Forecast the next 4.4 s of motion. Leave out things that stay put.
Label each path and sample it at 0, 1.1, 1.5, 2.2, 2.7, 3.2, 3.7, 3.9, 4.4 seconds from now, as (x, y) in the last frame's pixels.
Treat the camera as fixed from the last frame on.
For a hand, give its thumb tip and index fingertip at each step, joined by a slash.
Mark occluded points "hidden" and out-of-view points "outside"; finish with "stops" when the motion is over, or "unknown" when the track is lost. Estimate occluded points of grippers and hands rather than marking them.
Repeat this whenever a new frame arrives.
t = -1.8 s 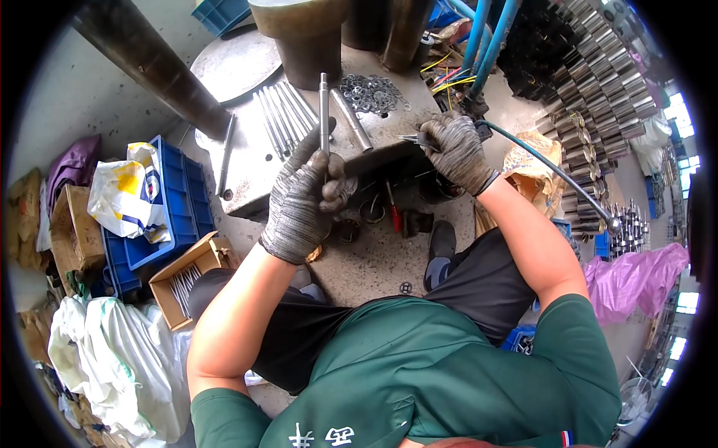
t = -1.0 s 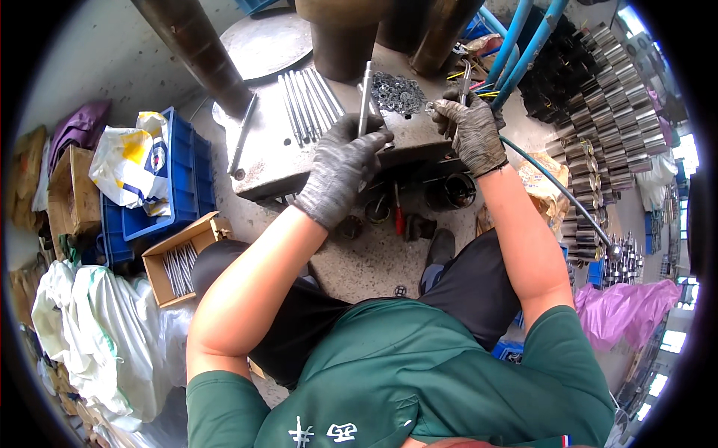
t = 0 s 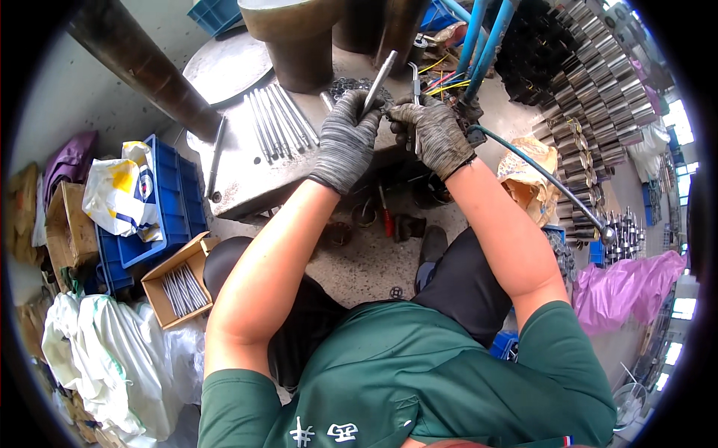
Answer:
metal circlip pliers: (416, 106) (417, 96) (358, 147) (354, 147) (399, 114) (404, 142) (378, 169) (378, 172) (372, 178)
steel rod with stepped tip: (371, 96) (282, 121) (269, 139) (266, 147) (305, 145) (308, 169) (310, 185) (311, 188) (303, 195)
left hand: (379, 110)/(378, 100) (324, 126)/(334, 126) (308, 138)/(306, 141) (307, 141)/(308, 143) (311, 149)/(321, 134) (310, 168)/(321, 147) (321, 167)/(334, 158) (325, 171)/(337, 166) (310, 168)/(336, 162)
right hand: (392, 107)/(394, 105) (417, 115)/(406, 91) (389, 158)/(357, 127) (387, 152)/(355, 127) (402, 133)/(396, 103) (409, 158)/(392, 129) (391, 188)/(366, 157) (392, 191)/(366, 161) (382, 200)/(355, 167)

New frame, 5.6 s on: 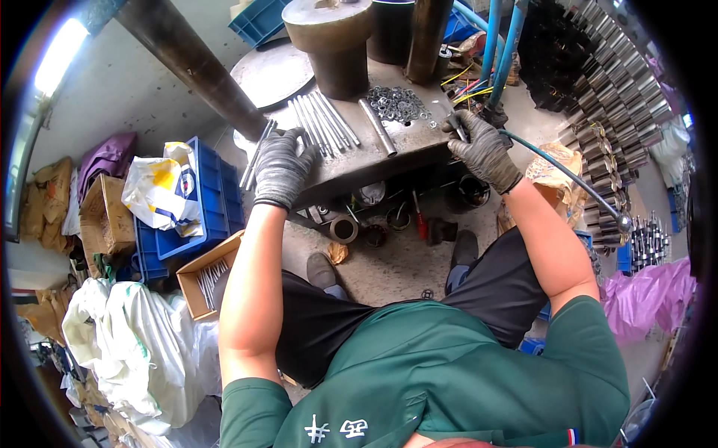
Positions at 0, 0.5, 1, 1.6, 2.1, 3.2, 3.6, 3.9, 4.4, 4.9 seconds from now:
metal circlip pliers: (458, 128) (432, 145) (436, 144) (470, 109) (432, 122) (386, 146) (383, 153) (383, 152) (382, 151) (394, 145)
steel rod with stepped tip: (297, 121) (275, 132) (255, 151) (262, 141) (325, 138) (300, 133) (306, 132) (305, 133) (303, 133) (318, 124)
left hand: (306, 148)/(296, 132) (290, 157)/(280, 132) (255, 131)/(249, 116) (271, 127)/(264, 123) (361, 149)/(364, 141) (335, 142)/(340, 142) (339, 144)/(336, 143) (342, 144)/(336, 144) (341, 144)/(336, 144) (345, 145)/(351, 149)
right hand: (451, 141)/(448, 124) (440, 152)/(437, 137) (442, 148)/(442, 139) (449, 115)/(454, 106) (416, 137)/(413, 128) (414, 163)/(384, 128) (411, 162)/(378, 136) (411, 162)/(377, 136) (412, 161)/(377, 136) (420, 155)/(390, 128)

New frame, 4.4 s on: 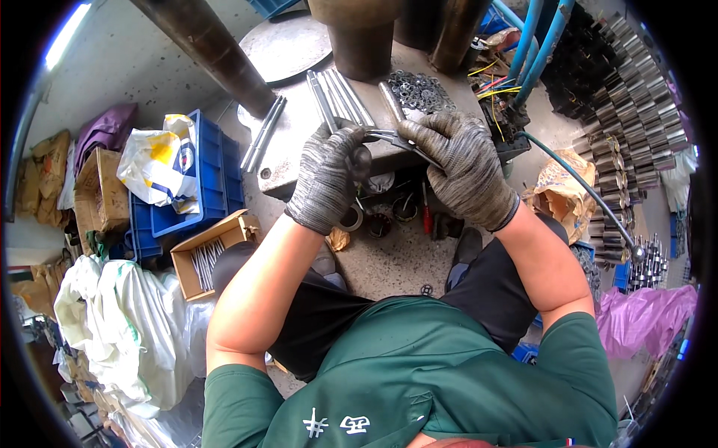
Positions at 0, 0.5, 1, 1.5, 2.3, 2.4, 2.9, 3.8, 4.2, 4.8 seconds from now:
metal circlip pliers: (406, 143) (419, 137) (450, 129) (438, 161) (425, 169) (422, 170) (419, 175) (461, 139) (460, 136) (473, 128)
steel rod with stepped tip: (330, 120) (349, 114) (378, 132) (394, 152) (396, 148) (393, 148) (394, 145) (355, 114) (357, 122) (387, 133)
left hand: (360, 130)/(354, 130) (365, 132)/(371, 136) (374, 150)/(375, 137) (393, 164)/(394, 145) (377, 153)/(395, 137) (373, 158)/(393, 139) (370, 159)/(391, 136) (341, 131)/(362, 108) (344, 149)/(374, 115) (403, 154)/(405, 131)
right hand: (436, 157)/(403, 126) (445, 151)/(417, 119) (458, 147)/(446, 112) (455, 178)/(430, 145) (443, 191)/(412, 159) (439, 193)/(411, 161) (435, 192)/(406, 155) (465, 147)/(466, 132) (466, 143)/(468, 132) (439, 156)/(441, 144)

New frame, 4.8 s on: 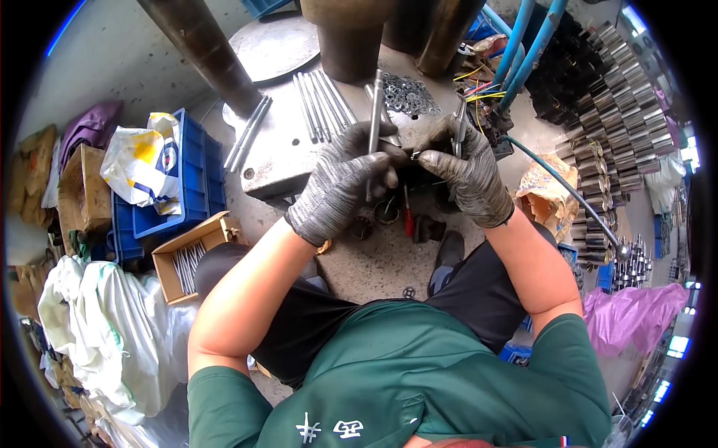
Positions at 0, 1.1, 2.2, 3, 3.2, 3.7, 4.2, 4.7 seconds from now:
metal circlip pliers: (460, 130) (404, 147) (443, 121) (428, 171) (425, 173) (416, 171) (457, 123) (447, 136)
steel rod with stepped tip: (374, 133) (328, 124) (360, 130) (383, 163) (382, 167) (337, 140) (268, 125) (261, 129)
left hand: (390, 155)/(391, 132) (353, 136)/(354, 135) (360, 137)/(364, 121) (377, 165)/(387, 149) (375, 165)/(385, 158) (342, 146)/(351, 135) (267, 140)/(278, 126) (303, 125)/(297, 107)
right hand: (425, 158)/(428, 146) (436, 168)/(411, 129) (446, 145)/(441, 112) (442, 187)/(421, 156) (440, 190)/(418, 157) (429, 203)/(404, 173) (454, 153)/(445, 136) (454, 142)/(450, 134)

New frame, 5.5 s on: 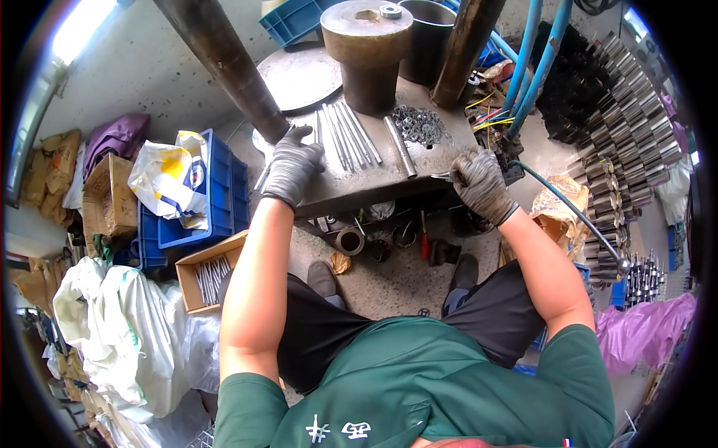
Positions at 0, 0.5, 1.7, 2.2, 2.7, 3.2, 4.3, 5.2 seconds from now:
metal circlip pliers: (451, 176) (469, 158) (425, 175) (423, 175) (462, 152) (464, 166) (426, 202) (418, 203)
steel rod with stepped tip: (317, 137) (328, 128) (364, 141) (370, 142) (396, 152) (403, 167) (411, 185) (402, 169)
left hand: (316, 149)/(310, 132) (336, 144)/(340, 128) (385, 162)/(385, 165) (389, 162)/(386, 166) (387, 160)/(399, 158) (389, 179)/(390, 164) (393, 187)/(409, 176) (375, 177)/(395, 162)
right hand: (457, 175)/(458, 170) (443, 170)/(448, 163) (448, 186)/(428, 155) (446, 185)/(425, 159) (459, 164)/(454, 138) (467, 184)/(458, 154) (436, 220)/(417, 191) (420, 226)/(403, 197)

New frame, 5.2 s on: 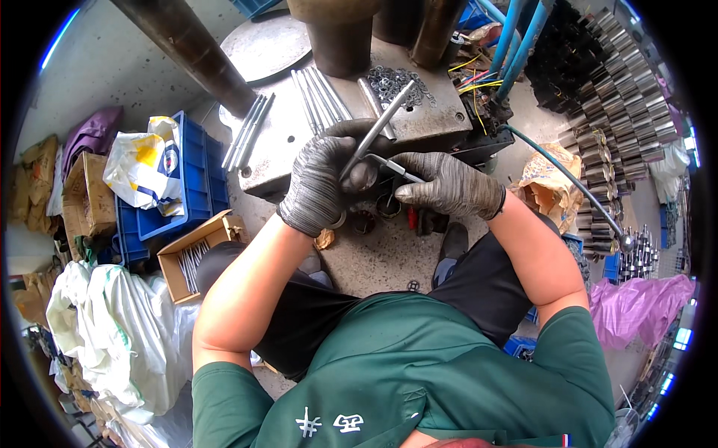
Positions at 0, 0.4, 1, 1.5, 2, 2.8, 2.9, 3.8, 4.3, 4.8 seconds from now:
metal circlip pliers: (398, 170) (435, 137) (436, 129) (455, 122) (432, 133) (402, 145) (401, 146) (450, 130) (429, 166) (433, 166)
steel rod with stepped tip: (376, 131) (334, 102) (339, 106) (333, 120) (366, 120) (331, 116) (331, 116) (374, 134) (390, 153) (393, 154)
left hand: (348, 143)/(371, 126) (332, 126)/(340, 95) (341, 131)/(344, 104) (354, 139)/(359, 130) (382, 140)/(383, 141) (357, 134)/(352, 132) (357, 134)/(352, 134) (367, 147)/(370, 129) (382, 153)/(392, 149) (385, 148)/(391, 162)
right hand: (401, 195)/(382, 164) (442, 146)/(438, 130) (444, 136)/(441, 122) (430, 137)/(435, 131) (425, 126)/(407, 130) (435, 162)/(407, 129) (434, 162)/(405, 129) (457, 152)/(443, 117) (447, 181)/(421, 151) (451, 179)/(424, 148)

